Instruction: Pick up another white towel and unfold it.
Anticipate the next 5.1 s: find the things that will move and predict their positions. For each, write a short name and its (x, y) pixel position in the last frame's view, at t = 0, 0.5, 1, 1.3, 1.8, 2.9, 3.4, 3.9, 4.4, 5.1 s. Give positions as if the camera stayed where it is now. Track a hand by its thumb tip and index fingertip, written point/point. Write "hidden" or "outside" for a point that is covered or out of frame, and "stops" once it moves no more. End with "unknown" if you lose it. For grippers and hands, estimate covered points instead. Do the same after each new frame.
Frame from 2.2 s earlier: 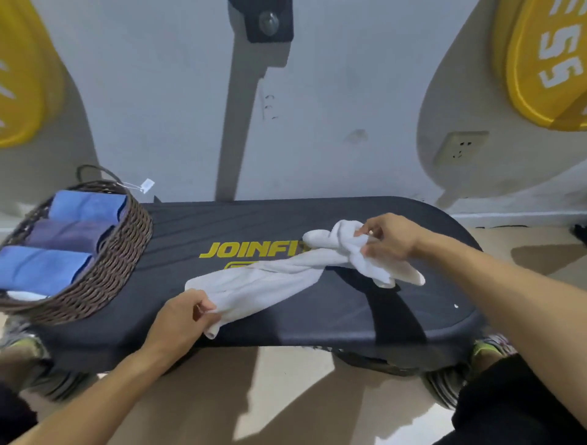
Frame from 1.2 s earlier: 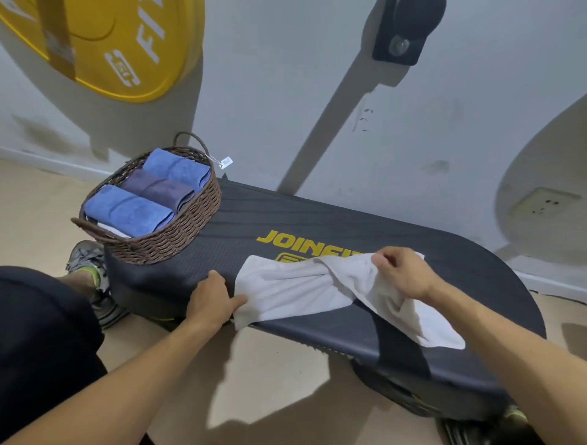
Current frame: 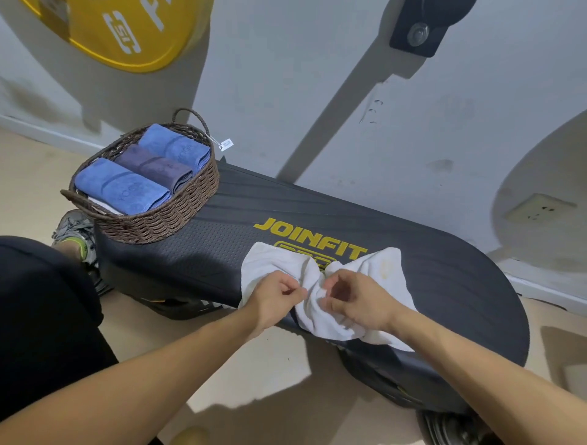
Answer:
white towel: (316, 292) (321, 298) (350, 295) (336, 305) (338, 302) (339, 279) (336, 283) (338, 271) (338, 267) (340, 260)
left hand: (305, 291)/(299, 289) (304, 284)/(296, 296) (313, 264)/(304, 272) (293, 296)/(284, 309) (302, 267)/(287, 273) (277, 211)/(275, 207) (271, 221)/(269, 222) (282, 196)/(280, 196) (286, 183)/(279, 183) (310, 292)/(309, 289)
right hand: (322, 299)/(327, 293) (338, 299)/(339, 294) (391, 292)/(406, 291) (378, 269)/(384, 271) (351, 290)/(370, 284) (383, 231)/(388, 236) (362, 238)/(374, 236) (376, 227)/(380, 238) (371, 227)/(381, 236) (365, 297)/(383, 287)

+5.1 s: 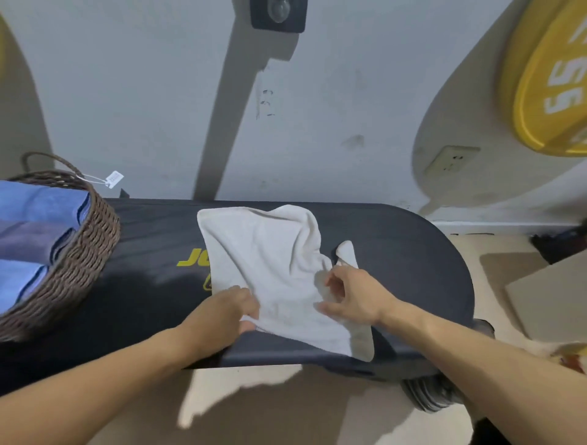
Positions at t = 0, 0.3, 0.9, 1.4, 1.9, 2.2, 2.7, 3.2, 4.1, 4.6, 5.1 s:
white towel: (280, 275) (265, 289) (255, 282) (247, 266) (235, 282) (230, 292) (236, 326) (234, 304) (251, 296) (253, 306) (257, 296)
left hand: (258, 321)/(256, 317) (200, 305)/(192, 310) (269, 353)/(269, 333) (250, 315)/(241, 319) (229, 308)/(232, 285) (227, 315)/(226, 327) (177, 279)/(183, 299) (165, 266)/(167, 260) (180, 346)/(161, 351) (205, 354)/(187, 357) (205, 345)/(187, 353)
right hand: (316, 306)/(330, 289) (300, 337)/(306, 287) (302, 247)/(300, 242) (258, 315)/(265, 313) (252, 281)/(250, 290) (236, 328)/(253, 344) (304, 396)/(308, 382) (310, 285)/(299, 280) (321, 358)/(316, 344) (261, 290)/(263, 283) (265, 243)/(262, 247)

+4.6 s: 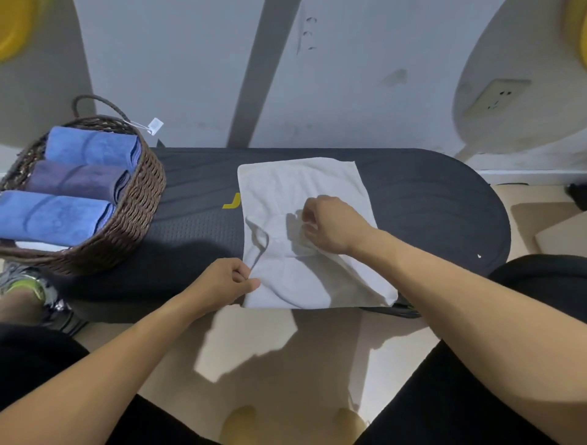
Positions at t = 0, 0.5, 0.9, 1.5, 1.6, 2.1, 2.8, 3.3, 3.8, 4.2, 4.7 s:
white towel: (301, 240) (302, 233) (302, 230) (292, 224) (293, 223) (285, 230) (285, 229) (273, 224) (262, 223) (266, 214) (276, 225)
left hand: (259, 282)/(243, 285) (257, 276)/(243, 282) (255, 290)/(239, 290) (249, 280)/(235, 290) (248, 282)/(231, 291) (216, 269)/(210, 286) (223, 283)/(207, 291) (209, 269)/(202, 283) (196, 255)/(186, 268) (200, 258)/(194, 269) (201, 275)/(198, 281)
right hand: (308, 225)/(309, 219) (306, 185)/(303, 188) (265, 197)/(276, 196) (247, 173)/(244, 173) (249, 173)/(246, 171) (244, 167)/(250, 167) (246, 174)/(256, 173) (229, 160)/(231, 155) (221, 148)/(225, 143) (300, 252)/(321, 248) (341, 275)/(358, 274)

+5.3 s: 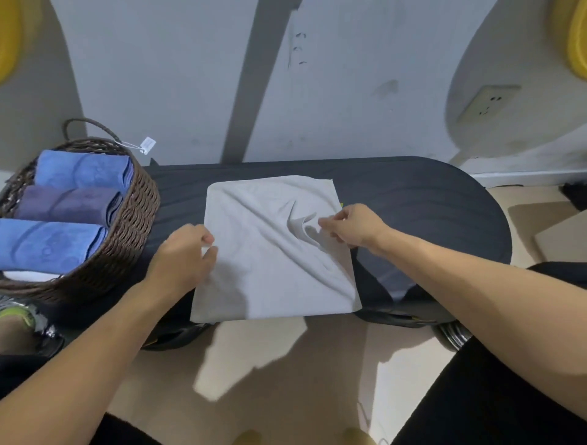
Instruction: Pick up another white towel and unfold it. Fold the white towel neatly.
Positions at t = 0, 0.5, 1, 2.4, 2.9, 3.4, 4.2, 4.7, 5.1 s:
white towel: (275, 248) (274, 251) (274, 252) (280, 241) (304, 292) (297, 276) (292, 247) (296, 240) (296, 244)
left hand: (212, 248)/(208, 247) (221, 188)/(223, 190) (223, 188)/(222, 187) (190, 182)/(184, 195) (213, 232)/(222, 249) (213, 243)/(217, 257) (225, 196)/(228, 191) (268, 244)/(265, 220) (257, 295)/(246, 261)
right hand: (317, 219)/(335, 233) (314, 198)/(311, 185) (322, 187)/(328, 187) (361, 162)/(370, 182) (380, 215)/(379, 237) (371, 227)/(373, 233) (347, 181)/(345, 185) (330, 225)/(325, 207) (362, 279)/(356, 255)

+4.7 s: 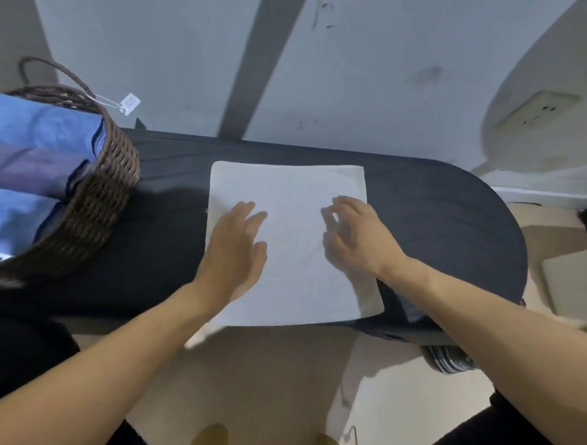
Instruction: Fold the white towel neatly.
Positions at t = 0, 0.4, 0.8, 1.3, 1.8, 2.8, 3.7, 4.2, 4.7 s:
white towel: (292, 243) (291, 248) (292, 253) (294, 248) (301, 276) (294, 269) (293, 252) (294, 252) (291, 268)
left hand: (259, 243)/(259, 215) (239, 302)/(231, 260) (248, 333)/(242, 305) (216, 313)/(214, 310) (215, 290)/(212, 293) (203, 250)/(201, 257) (221, 216)/(220, 223) (219, 229)/(208, 246) (204, 254)/(191, 268)
right hand: (333, 232)/(330, 209) (359, 298)/(356, 268) (358, 333)/(350, 302) (370, 300)/(372, 309) (375, 280)/(378, 290) (358, 276)/(361, 278) (370, 235)/(374, 242) (374, 239)/(385, 242) (374, 278)/(377, 288)

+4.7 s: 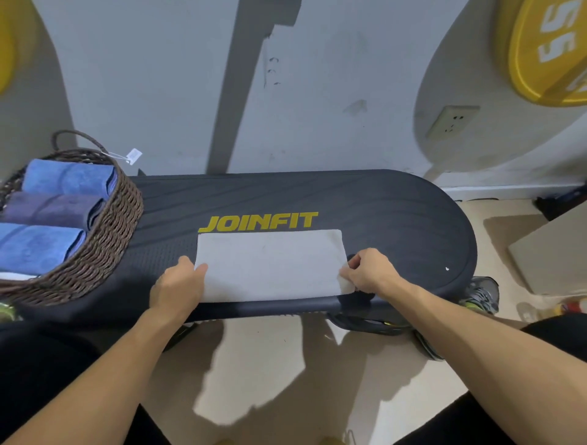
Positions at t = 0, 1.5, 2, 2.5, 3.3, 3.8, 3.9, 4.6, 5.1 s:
white towel: (272, 266) (276, 267) (289, 262) (256, 263) (256, 269) (263, 267) (261, 267) (254, 260) (246, 269)
left hand: (199, 263)/(188, 277) (292, 269)/(286, 247) (288, 265)/(282, 238) (243, 244)/(243, 251) (239, 286)/(212, 294) (229, 253)/(211, 247) (216, 247)/(206, 233) (259, 299)/(254, 290) (213, 261)/(206, 278)
right hand: (343, 266)/(347, 273) (339, 230)/(342, 243) (324, 211)/(332, 220) (263, 239)/(255, 240) (264, 277)/(288, 261) (275, 299)/(289, 306) (288, 286)/(300, 285) (285, 296)/(273, 258) (266, 264)/(271, 264)

